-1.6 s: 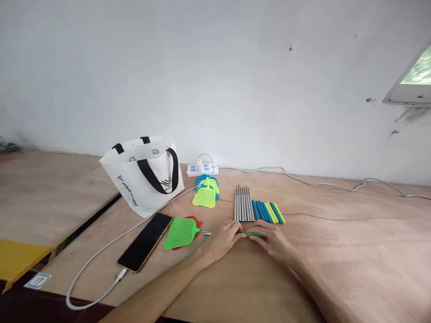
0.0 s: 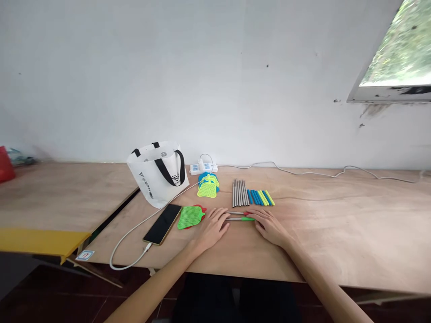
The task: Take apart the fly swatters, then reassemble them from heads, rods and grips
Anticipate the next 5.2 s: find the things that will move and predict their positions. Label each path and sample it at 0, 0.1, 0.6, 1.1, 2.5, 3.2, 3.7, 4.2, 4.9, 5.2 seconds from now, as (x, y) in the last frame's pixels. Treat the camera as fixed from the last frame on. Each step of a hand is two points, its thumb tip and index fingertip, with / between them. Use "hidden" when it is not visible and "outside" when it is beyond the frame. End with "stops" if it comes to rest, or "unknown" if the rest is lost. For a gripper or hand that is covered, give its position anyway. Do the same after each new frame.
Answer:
green fly swatter head: (190, 216) (190, 216) (196, 218) (199, 220) (199, 208) (208, 214) (207, 214) (211, 221) (220, 226) (222, 229)
red fly swatter head: (196, 211) (196, 211) (184, 220) (185, 227) stops
telescopic metal rod with green grip: (236, 219) (235, 219) (238, 227) (238, 227) (246, 236) (252, 227) (254, 228) (267, 242) (270, 245) (269, 249)
left hand: (228, 224)/(231, 217) (223, 224)/(224, 216) (206, 222)/(207, 212) (205, 224)/(200, 213) (199, 211)/(194, 202) (206, 214)/(196, 194) (205, 214)/(195, 194) (212, 221)/(202, 200) (222, 226)/(212, 208) (224, 232)/(215, 210)
right hand: (257, 223)/(245, 216) (259, 224)/(247, 216) (265, 234)/(260, 222) (264, 232)/(261, 229) (243, 238)/(241, 239) (256, 237)/(245, 222) (256, 238)/(244, 222) (252, 240)/(243, 227) (249, 241)/(242, 235) (246, 241)/(240, 242)

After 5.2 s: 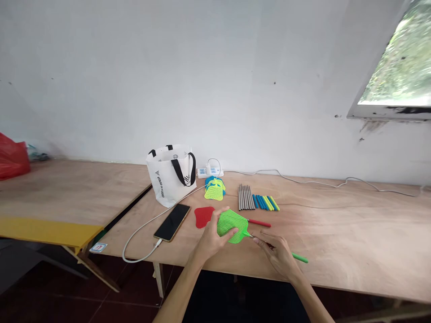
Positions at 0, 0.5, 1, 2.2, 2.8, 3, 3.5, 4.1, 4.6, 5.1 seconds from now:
green fly swatter head: (232, 226) (232, 225) (211, 230) stops
red fly swatter head: (205, 216) (205, 216) (205, 216) (205, 216) (212, 216) (212, 215) (212, 214) (215, 211) (212, 211) (214, 207)
telescopic metal rod with green grip: (277, 248) (281, 246) (252, 236) stops
left hand: (235, 228)/(227, 209) (235, 224)/(226, 207) (210, 220)/(205, 218) (203, 217)/(201, 214) (206, 218)/(203, 211) (207, 218)/(204, 212) (211, 216)/(209, 210) (206, 207)/(205, 203) (200, 207)/(197, 205) (204, 208)/(199, 204)
right hand: (256, 238)/(249, 240) (259, 237)/(249, 233) (253, 249)/(232, 231) (270, 224)/(267, 225) (264, 227)/(261, 228) (264, 227)/(261, 228) (264, 226)/(261, 227) (264, 225)/(261, 227) (264, 225)/(260, 227) (267, 223)/(264, 225)

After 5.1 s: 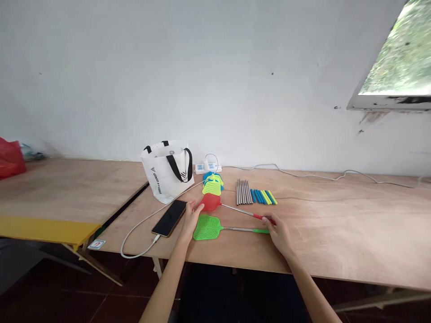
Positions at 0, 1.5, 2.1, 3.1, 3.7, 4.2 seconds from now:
red fly swatter head: (209, 203) (209, 213) (222, 217) (217, 214) (213, 213) (213, 215)
telescopic metal rod with red grip: (249, 214) (255, 223) (272, 235) (255, 224) (254, 218) (251, 219)
left hand: (202, 204)/(197, 200) (214, 214)/(210, 213) (227, 214)/(225, 216) (223, 212)/(221, 213) (213, 212)/(208, 201) (212, 216)/(212, 209)
right hand: (264, 217)/(261, 219) (267, 228)/(263, 225) (252, 230)/(247, 230) (258, 230)/(257, 231) (265, 222)/(261, 222) (261, 232)/(256, 221)

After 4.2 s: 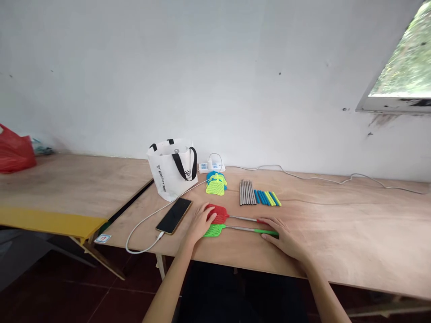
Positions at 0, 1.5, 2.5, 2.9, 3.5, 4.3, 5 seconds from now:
red fly swatter head: (216, 214) (220, 213) (220, 213) (220, 213) (220, 213) (220, 213) (206, 201)
left hand: (215, 215)/(216, 208) (215, 212)/(210, 204) (212, 213)/(210, 206) (212, 214)/(211, 206) (212, 213)/(210, 206) (211, 213)/(210, 206) (221, 205)/(224, 200)
right hand: (265, 233)/(259, 221) (282, 226)/(273, 219) (281, 226)/(273, 218) (282, 226)/(273, 218) (281, 225)/(273, 218) (280, 223)/(273, 219) (277, 220)/(270, 216)

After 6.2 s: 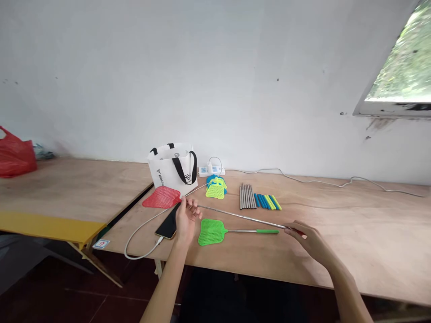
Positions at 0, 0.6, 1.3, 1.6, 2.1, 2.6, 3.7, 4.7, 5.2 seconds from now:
red fly swatter head: (162, 197) (168, 197) (216, 217) (206, 214) (168, 199) (169, 200) (215, 215) (161, 199) (213, 213)
telescopic metal rod with red grip: (246, 218) (249, 218) (258, 236) (257, 228) (250, 215) (248, 217) (254, 235) (241, 218) (255, 230)
left hand: (185, 194)/(190, 205) (200, 200)/(210, 204) (245, 223)/(254, 232) (232, 214)/(240, 222) (194, 197)/(198, 205) (199, 199)/(209, 203) (247, 227)/(249, 233) (189, 197)/(193, 207) (234, 215)/(243, 224)
right hand: (286, 228)/(284, 230) (284, 227)/(283, 233) (258, 238)/(253, 237) (265, 231)/(264, 233) (295, 227)/(292, 227) (287, 226)/(284, 229) (250, 236)/(249, 240) (276, 229)/(278, 236) (261, 234)/(261, 237)

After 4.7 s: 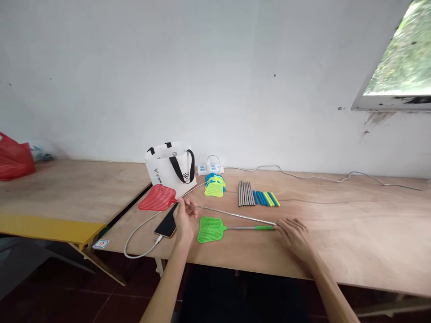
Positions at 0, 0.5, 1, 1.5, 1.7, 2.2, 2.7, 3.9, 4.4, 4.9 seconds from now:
green fly swatter head: (211, 230) (211, 230) (211, 230) (211, 230) (211, 230) (211, 230) (211, 230) (210, 213) (185, 198) (137, 192)
red fly swatter head: (158, 198) (210, 212) (214, 214) (210, 216) (215, 205) (217, 205) (211, 211) stops
telescopic metal rod with green grip: (251, 228) (251, 228) (251, 228) (251, 228) (251, 228) (251, 228) (251, 228) (255, 236) (248, 222) (241, 218)
telescopic metal rod with red grip: (239, 215) (253, 227) (254, 232) (249, 218) (249, 215) (249, 217) (247, 220) (247, 220) (247, 220) hidden
left hand: (187, 196)/(191, 206) (232, 213)/(241, 221) (246, 224)/(250, 226) (246, 221)/(246, 217) (250, 227)/(253, 224) (257, 236)/(261, 245) (256, 236)/(261, 245) (236, 217)/(245, 227) (217, 206)/(227, 215) (177, 197)/(182, 208)
right hand: (274, 226)/(276, 233) (259, 231)/(259, 234) (249, 231)/(248, 233) (267, 220)/(262, 218) (271, 223)/(260, 218) (258, 228)/(253, 226) (261, 227)/(255, 227) (248, 231)/(245, 231) (257, 229)/(257, 232) (271, 229)/(272, 234)

